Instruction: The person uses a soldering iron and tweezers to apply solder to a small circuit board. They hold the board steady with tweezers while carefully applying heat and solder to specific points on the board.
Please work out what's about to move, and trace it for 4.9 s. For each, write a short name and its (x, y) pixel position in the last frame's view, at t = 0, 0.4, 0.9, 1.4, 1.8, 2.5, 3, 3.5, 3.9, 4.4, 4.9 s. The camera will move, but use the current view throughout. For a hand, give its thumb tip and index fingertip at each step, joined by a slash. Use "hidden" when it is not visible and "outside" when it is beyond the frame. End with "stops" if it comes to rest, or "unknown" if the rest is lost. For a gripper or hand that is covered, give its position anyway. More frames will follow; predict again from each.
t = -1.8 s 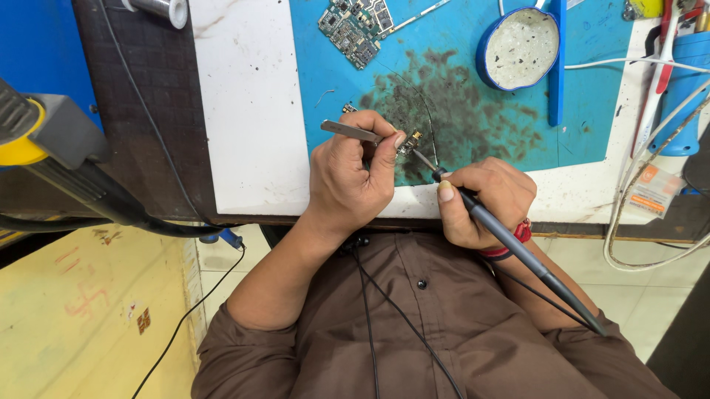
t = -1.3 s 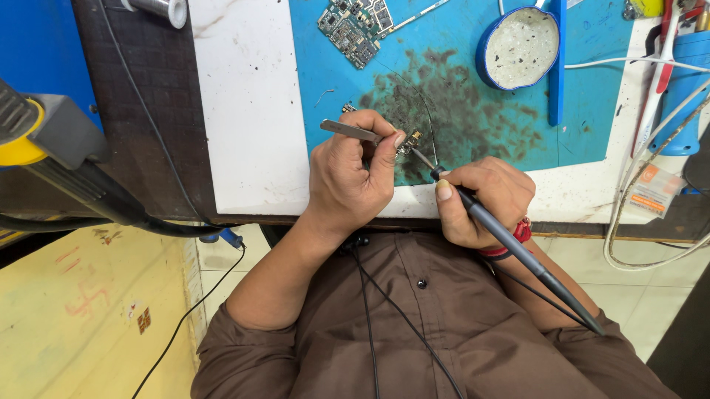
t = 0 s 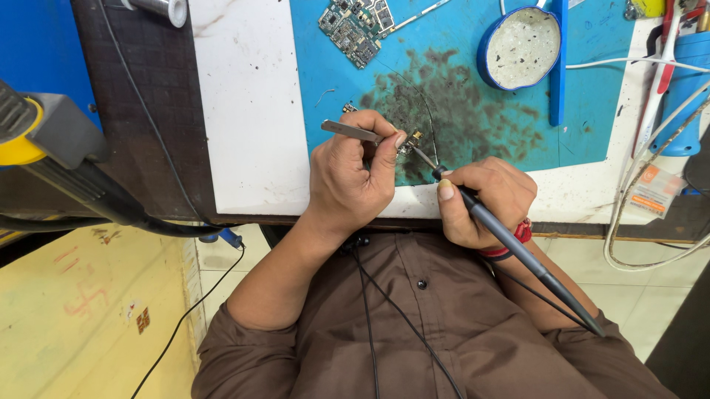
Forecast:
grey soldering iron: (495, 226) (496, 226) (496, 226) (495, 226) (496, 226) (499, 228) (455, 190) (454, 184) (552, 188) (560, 191) (544, 185)
metal tweezers: (362, 134) (362, 134) (362, 135) (362, 135) (362, 135) (360, 134) (329, 142) (319, 144) (430, 78) (479, 35) (367, 93)
small narrow circuit board: (385, 132) (385, 132) (385, 133) (385, 133) (385, 132) (386, 132) (385, 136) (412, 118) (423, 114) stops
left hand: (402, 134)/(386, 132) (401, 135)/(386, 131) (403, 135)/(386, 133) (402, 134)/(386, 131) (401, 134)/(387, 132) (400, 135)/(385, 131) (371, 134)/(353, 129) (359, 135)/(336, 127) (470, 82)/(471, 66) (516, 36)/(512, 34) (414, 92)/(404, 82)
right hand: (444, 176)/(454, 178) (444, 177)/(454, 179) (444, 178)/(454, 180) (443, 178)/(454, 180) (443, 177)/(454, 179) (449, 180)/(461, 181) (436, 158)/(433, 140) (428, 161)/(440, 141) (550, 163)/(561, 119) (557, 168)/(559, 126) (515, 148)/(534, 126)

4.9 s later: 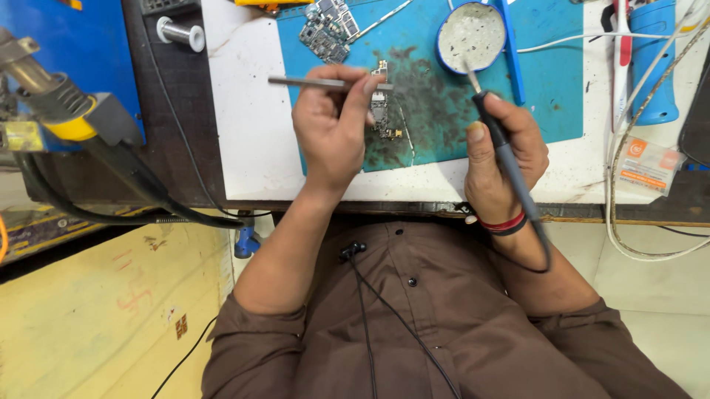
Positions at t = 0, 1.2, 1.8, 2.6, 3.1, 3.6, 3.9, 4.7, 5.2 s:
grey soldering iron: (506, 158) (463, 188) (462, 187) (427, 184) (454, 177) (456, 191) stops
metal tweezers: (331, 84) (334, 138) stops
small narrow circuit board: (379, 102) (370, 99) (369, 97) (365, 96) (352, 97) stops
left hand: (370, 80)/(361, 73) (365, 131)/(359, 128) (362, 131)/(355, 127) stops
right hand: (473, 125)/(490, 105) (417, 154)/(425, 155) (416, 153)/(424, 155) (397, 148)/(397, 130) (413, 143)/(424, 130) (407, 152)/(416, 152) stops

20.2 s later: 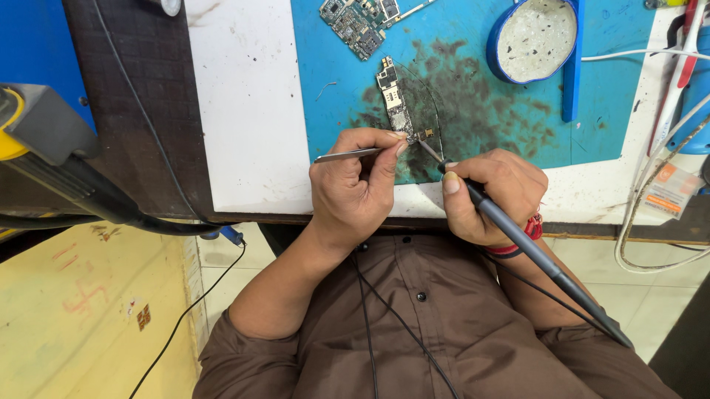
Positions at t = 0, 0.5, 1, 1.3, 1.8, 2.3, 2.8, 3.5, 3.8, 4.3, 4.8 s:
grey soldering iron: (503, 222) (503, 222) (503, 223) (504, 223) (506, 224) (467, 191) (435, 181) (433, 177) (489, 175) (516, 208) (516, 207)
metal tweezers: (361, 153) (361, 153) (361, 153) (361, 153) (361, 154) (340, 154) (311, 173) (320, 158) (348, 153) (362, 153) (365, 154)
small narrow circuit board: (393, 101) (393, 101) (392, 102) (394, 102) (393, 102) (395, 105) (388, 136) (388, 149) (396, 147) (406, 140) (406, 138)
left hand: (399, 145)/(391, 138) (398, 145)/(391, 138) (399, 145)/(391, 139) (399, 146)/(391, 139) (398, 146)/(390, 140) (381, 146)/(366, 136) (349, 160)/(336, 147) (362, 148)/(350, 135) (389, 142)/(379, 132) (403, 141)/(394, 133) (405, 142)/(395, 136)
right hand: (450, 168)/(459, 171) (450, 169)/(459, 171) (450, 170)/(459, 172) (451, 170)/(459, 172) (451, 170)/(461, 171) (429, 155)/(445, 131) (423, 148)/(411, 127) (423, 151)/(417, 129) (456, 147)/(489, 111) (460, 161)/(470, 165) (459, 156)/(469, 160)

